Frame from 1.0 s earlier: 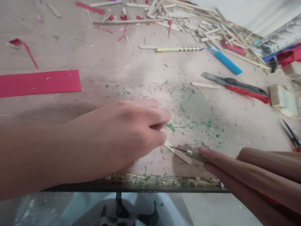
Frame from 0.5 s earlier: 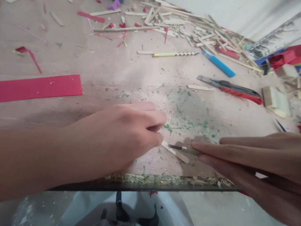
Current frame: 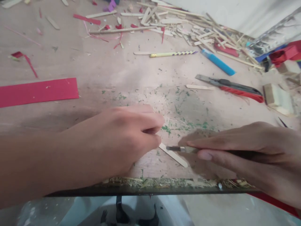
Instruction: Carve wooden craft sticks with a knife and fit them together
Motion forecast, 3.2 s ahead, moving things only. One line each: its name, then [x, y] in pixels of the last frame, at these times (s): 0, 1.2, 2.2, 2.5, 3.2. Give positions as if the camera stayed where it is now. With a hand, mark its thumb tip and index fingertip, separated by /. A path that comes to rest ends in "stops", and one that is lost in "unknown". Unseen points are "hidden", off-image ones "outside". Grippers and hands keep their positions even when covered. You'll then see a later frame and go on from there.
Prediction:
wooden-handled carving knife: [192, 151] hidden [191, 156] stops
left hand: [145, 140]/[146, 155] [152, 136]/[151, 153] [151, 134]/[153, 152] [153, 135]/[150, 153] [147, 132]/[153, 151]

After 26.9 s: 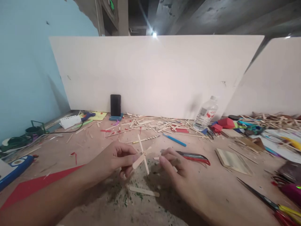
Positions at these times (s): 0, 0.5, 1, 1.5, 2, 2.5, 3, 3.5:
wooden-handled carving knife: [173, 167] [171, 181] [171, 183] [170, 191] [171, 193] [176, 182] [169, 181] [171, 188]
cross-shaped craft stick assembly: [143, 156] [147, 175] [147, 173] [148, 175] [148, 180] [149, 175] [151, 181] [149, 183]
left hand: [142, 155]/[136, 167] [145, 174]/[138, 185] [143, 172]/[139, 186] [144, 174]/[139, 189] [144, 179]/[141, 192] [142, 174]/[139, 187] [144, 180]/[142, 192] [144, 182]/[138, 198]
right hand: [156, 159]/[156, 156] [148, 177]/[149, 176] [148, 177]/[150, 178] [149, 184]/[149, 184] [151, 186]/[148, 184] [151, 177]/[154, 183] [151, 177]/[146, 172] [151, 187]/[146, 181]

